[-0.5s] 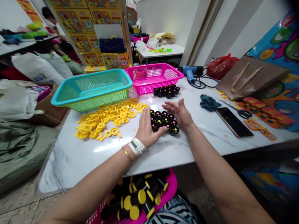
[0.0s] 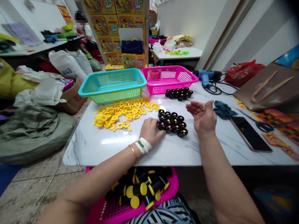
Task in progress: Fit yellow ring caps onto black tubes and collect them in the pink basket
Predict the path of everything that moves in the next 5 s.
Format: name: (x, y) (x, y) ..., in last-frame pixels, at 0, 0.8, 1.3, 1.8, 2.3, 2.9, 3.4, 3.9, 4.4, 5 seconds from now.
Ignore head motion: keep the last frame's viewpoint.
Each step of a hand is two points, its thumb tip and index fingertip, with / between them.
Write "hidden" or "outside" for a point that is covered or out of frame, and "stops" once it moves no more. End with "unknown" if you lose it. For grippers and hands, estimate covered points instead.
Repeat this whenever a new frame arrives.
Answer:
yellow ring cap: hidden (127, 138) (134, 161) (153, 174) (170, 147) (158, 143) stops
left hand: (163, 130)/(160, 124) (134, 158)/(133, 139) (133, 166)/(137, 160) (147, 178)/(150, 171) (161, 151)/(158, 141) (164, 151)/(158, 147) (163, 152)/(158, 147) (163, 151)/(158, 146) (156, 143)/(163, 148) (158, 138)/(160, 150)
right hand: (212, 99)/(193, 102) (154, 174)/(147, 176) (141, 172)/(133, 160) (154, 172)/(146, 165) (171, 149)/(170, 149) (158, 139)/(162, 146) (161, 140)/(163, 149) (160, 140)/(163, 149) (158, 140)/(163, 149) (156, 143)/(159, 140)

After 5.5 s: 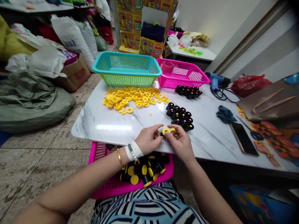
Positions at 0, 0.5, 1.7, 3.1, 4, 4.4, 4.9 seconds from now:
yellow ring cap: (166, 131) (168, 133) (157, 133) hidden hidden hidden hidden
yellow ring cap: hidden hidden (141, 125) (181, 138) (161, 134) stops
left hand: (165, 137)/(167, 127) (169, 138)/(167, 133) (143, 129)/(142, 123) (189, 127)/(174, 117) (162, 141)/(161, 139) (167, 143)/(162, 140) (165, 142)/(161, 130)
right hand: (166, 132)/(168, 127) (171, 131)/(168, 129) (153, 135)/(157, 132) (184, 141)/(184, 135) (161, 130)/(165, 133) stops

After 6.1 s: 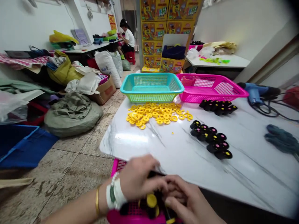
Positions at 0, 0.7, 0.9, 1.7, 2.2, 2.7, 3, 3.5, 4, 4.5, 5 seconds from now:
black tube with pink tip: hidden (199, 129) (199, 129) (182, 155) (180, 156) (182, 157) (182, 157) (182, 158) (181, 157) (185, 159) (180, 201)
yellow ring cap: hidden (208, 169) (219, 162) (188, 157) (185, 157) (186, 157) (186, 156) (185, 157) (185, 156) (186, 156) (183, 188)
left hand: (162, 181)/(160, 167) (203, 165)/(202, 167) (197, 140)/(195, 132) (183, 161)/(185, 154) (187, 161)/(183, 160) (192, 167)/(191, 158) (189, 165)/(189, 159) (189, 164)/(188, 150) (190, 164)/(188, 162) (190, 153)/(186, 169) (179, 181)/(169, 203)
right hand: (166, 200)/(160, 185) (208, 171)/(206, 166) (220, 168)/(219, 164) (188, 155)/(188, 153) (184, 152)/(188, 154) (187, 151)/(191, 155) (185, 151)/(189, 154) (185, 152)/(189, 155) (181, 157)/(187, 154) (185, 152)/(186, 155) (191, 175)/(186, 183)

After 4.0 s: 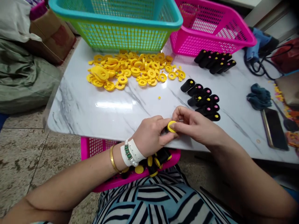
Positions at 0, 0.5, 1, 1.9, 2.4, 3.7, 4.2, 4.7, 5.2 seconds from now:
black tube with pink tip: (168, 129) (172, 131) (165, 180) hidden hidden hidden hidden hidden hidden
yellow ring cap: (172, 126) (172, 127) (168, 162) hidden hidden hidden hidden hidden hidden
black tube with yellow tip: hidden hidden hidden hidden hidden (197, 100) (197, 100) (178, 125) (171, 132)
yellow ring cap: hidden hidden hidden hidden hidden (201, 142) (214, 132) (198, 142) (178, 133)
left hand: (177, 134)/(174, 132) (178, 123)/(172, 140) (165, 158)/(152, 178) (129, 169)/(134, 160) (116, 148)/(124, 141) (200, 149)/(209, 143) (189, 110)/(189, 96) (175, 128)/(179, 121) (176, 137)/(174, 131)
right hand: (168, 130)/(174, 124) (173, 123)/(172, 125) (178, 148)/(171, 155) (162, 176)/(154, 169) (133, 145)/(125, 134) (208, 142)/(196, 135) (213, 132)/(214, 124) (202, 141)/(199, 139) (179, 127)/(185, 130)

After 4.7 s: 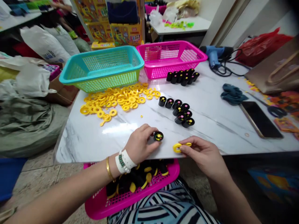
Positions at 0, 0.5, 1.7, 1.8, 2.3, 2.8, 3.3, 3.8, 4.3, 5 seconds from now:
black tube with yellow tip: (158, 136) (154, 143) (157, 146) (158, 150) (132, 190) hidden hidden hidden hidden hidden
yellow ring cap: (178, 148) (157, 143) (159, 142) (159, 146) (136, 181) hidden hidden hidden hidden hidden
yellow ring cap: hidden hidden hidden hidden hidden (113, 123) (152, 137) (166, 139) (175, 147) (195, 116)
black tube with pink tip: hidden hidden hidden hidden (180, 119) (180, 119) (180, 119) (180, 119) (180, 119) (170, 115)
left hand: (158, 139)/(160, 132) (160, 146)/(159, 142) (161, 137)/(166, 144) (159, 136)/(164, 146) (139, 162)/(143, 179) (111, 127)/(109, 129) (148, 139)/(146, 140) (170, 146)/(170, 137) (174, 128)/(171, 119) (171, 119)/(169, 116)
right hand: (179, 146)/(180, 144) (156, 137)/(164, 139) (157, 138)/(158, 140) (154, 141)/(158, 141) (137, 174)/(141, 175) (149, 167)/(146, 172) (163, 143)/(160, 137) (175, 145)/(167, 139) (181, 149)/(176, 147) (199, 115)/(200, 115)

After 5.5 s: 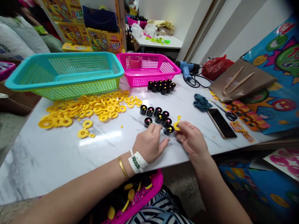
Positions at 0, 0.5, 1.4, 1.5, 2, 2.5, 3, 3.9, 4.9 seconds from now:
black tube with yellow tip: (169, 130) (135, 151) (130, 156) (130, 157) (128, 159) (129, 159) (131, 157) hidden hidden
yellow ring cap: (177, 126) (174, 144) (128, 157) (127, 159) (128, 157) (129, 157) (130, 156) hidden hidden
yellow ring cap: (83, 133) (83, 133) (83, 133) (83, 133) (83, 133) (83, 133) (83, 133) (84, 136) (157, 143)
left hand: (168, 140)/(163, 130) (138, 157)/(136, 150) (135, 161)/(131, 156) (135, 161)/(130, 156) (134, 163)/(133, 159) (132, 165)/(130, 152) (133, 163)/(133, 158) (86, 141)/(82, 130) (149, 131)/(149, 124)
right hand: (178, 124)/(180, 126) (174, 144)/(175, 138) (127, 151)/(134, 151) (126, 151)/(133, 152) (127, 150)/(134, 151) (130, 152)/(134, 153) (124, 157)/(128, 153) (128, 190)/(119, 187) (158, 145)/(154, 140)

